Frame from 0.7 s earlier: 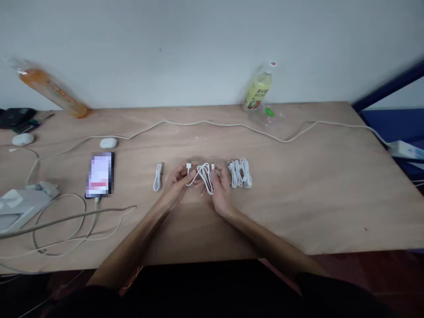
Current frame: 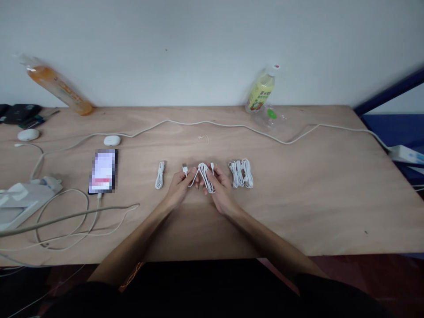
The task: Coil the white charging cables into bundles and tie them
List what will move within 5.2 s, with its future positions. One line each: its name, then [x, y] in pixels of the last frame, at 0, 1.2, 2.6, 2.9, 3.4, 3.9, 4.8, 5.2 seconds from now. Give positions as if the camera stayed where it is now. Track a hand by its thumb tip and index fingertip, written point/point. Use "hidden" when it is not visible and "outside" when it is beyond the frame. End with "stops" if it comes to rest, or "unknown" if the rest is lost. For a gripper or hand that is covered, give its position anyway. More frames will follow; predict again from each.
right hand: [204, 170]/[201, 166] [212, 165]/[207, 168] [203, 171]/[208, 172] [200, 174]/[204, 175] [202, 170]/[204, 173] [202, 169]/[203, 173] [210, 162]/[203, 171] [212, 161]/[207, 178]

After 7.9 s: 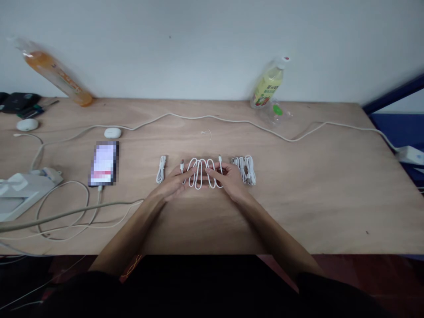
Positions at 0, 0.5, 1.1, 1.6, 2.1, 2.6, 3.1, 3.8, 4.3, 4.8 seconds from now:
left hand: [202, 169]/[207, 158] [200, 171]/[208, 163] [197, 168]/[206, 164] [196, 167]/[203, 158] [197, 169]/[206, 161] [196, 168]/[206, 158] [196, 167]/[203, 151] [187, 156]/[207, 156] stops
right hand: [201, 168]/[205, 171] [203, 167]/[208, 172] [205, 164]/[205, 169] [208, 162]/[201, 168] [202, 168]/[199, 160] [203, 167]/[196, 167] [203, 166]/[196, 168] [201, 169]/[197, 167] stops

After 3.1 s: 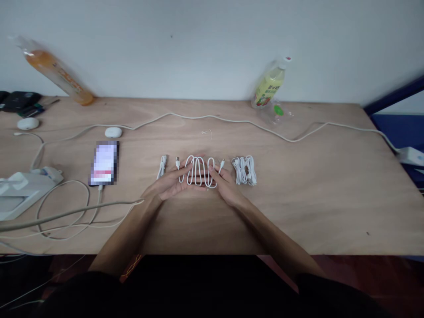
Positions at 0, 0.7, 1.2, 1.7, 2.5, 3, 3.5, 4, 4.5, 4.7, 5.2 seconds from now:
left hand: [196, 166]/[204, 151] [188, 156]/[208, 156] [189, 157]/[209, 158] [190, 158]/[209, 158] [197, 166]/[207, 159] [195, 164]/[202, 158] [196, 165]/[204, 157] [205, 175]/[209, 158] [204, 172]/[211, 164] [203, 170]/[212, 163] [202, 168]/[209, 158]
right hand: [204, 165]/[196, 168] [202, 169]/[198, 167] [202, 170]/[198, 167] [202, 170]/[197, 166] [202, 170]/[200, 167] [204, 165]/[201, 165] [206, 164]/[203, 165] [206, 164]/[203, 164] [206, 164]/[203, 163] [207, 163]/[203, 165] [211, 161]/[208, 164]

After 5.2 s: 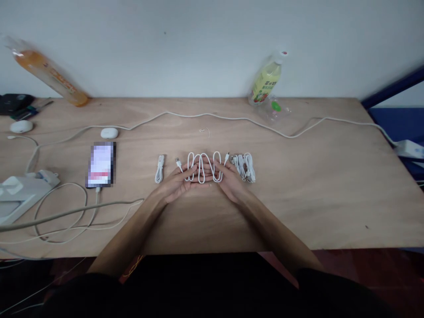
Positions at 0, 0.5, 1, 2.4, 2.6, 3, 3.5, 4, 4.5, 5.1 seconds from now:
left hand: [200, 167]/[207, 157] [199, 165]/[203, 153] [198, 164]/[202, 152] [194, 163]/[198, 150] [195, 163]/[198, 149] [193, 162]/[196, 149] [194, 162]/[196, 148] [194, 162]/[198, 150] [197, 167]/[201, 151] [200, 169]/[207, 160]
right hand: [209, 160]/[206, 163] [206, 163]/[201, 161] [210, 158]/[201, 162] [200, 169]/[201, 167] [199, 170]/[199, 168] [198, 172]/[196, 169] [202, 166]/[198, 169] [203, 167]/[202, 166] [203, 167]/[207, 165] [200, 171]/[201, 171]

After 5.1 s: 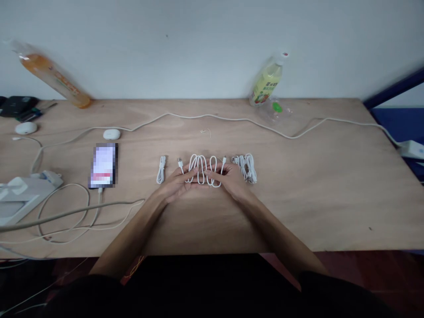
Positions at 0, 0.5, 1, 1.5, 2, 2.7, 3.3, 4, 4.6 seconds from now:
left hand: [201, 170]/[208, 161] [196, 166]/[207, 156] [191, 161]/[202, 154] [190, 161]/[201, 154] [176, 152]/[201, 155] [171, 151]/[197, 151] [172, 152]/[198, 151] [170, 150]/[197, 151] [170, 148]/[201, 152]
right hand: [201, 172]/[202, 171] [202, 169]/[204, 171] [203, 168]/[206, 169] [203, 168]/[205, 168] [203, 167]/[202, 166] [226, 149]/[203, 162] [228, 148]/[202, 162] [232, 147]/[203, 161] [229, 148]/[203, 161]

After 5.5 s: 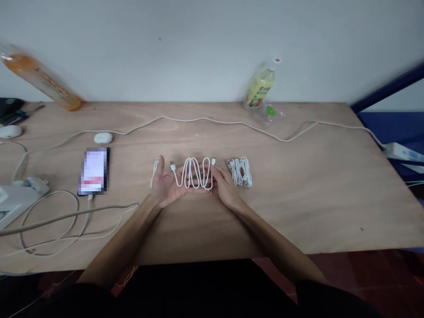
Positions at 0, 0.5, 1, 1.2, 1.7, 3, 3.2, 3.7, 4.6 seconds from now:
white charging cable: [195, 173] [191, 177] [192, 177] [191, 177] [191, 202] [194, 187] [193, 189] [202, 188] [198, 191]
left hand: [164, 151]/[201, 158] [179, 159]/[206, 168] [205, 195]/[207, 178] [206, 193]/[206, 180] [206, 224]/[194, 215] [191, 168]/[186, 189] [195, 171]/[189, 192] [198, 183]/[195, 195] [196, 179]/[194, 196]
right hand: [207, 162]/[196, 168] [195, 177]/[197, 175] [191, 183]/[198, 175] [199, 179]/[201, 171] [189, 202]/[189, 204] [191, 187]/[191, 183] [196, 184]/[198, 190] [201, 177]/[206, 193] [199, 180]/[200, 194]

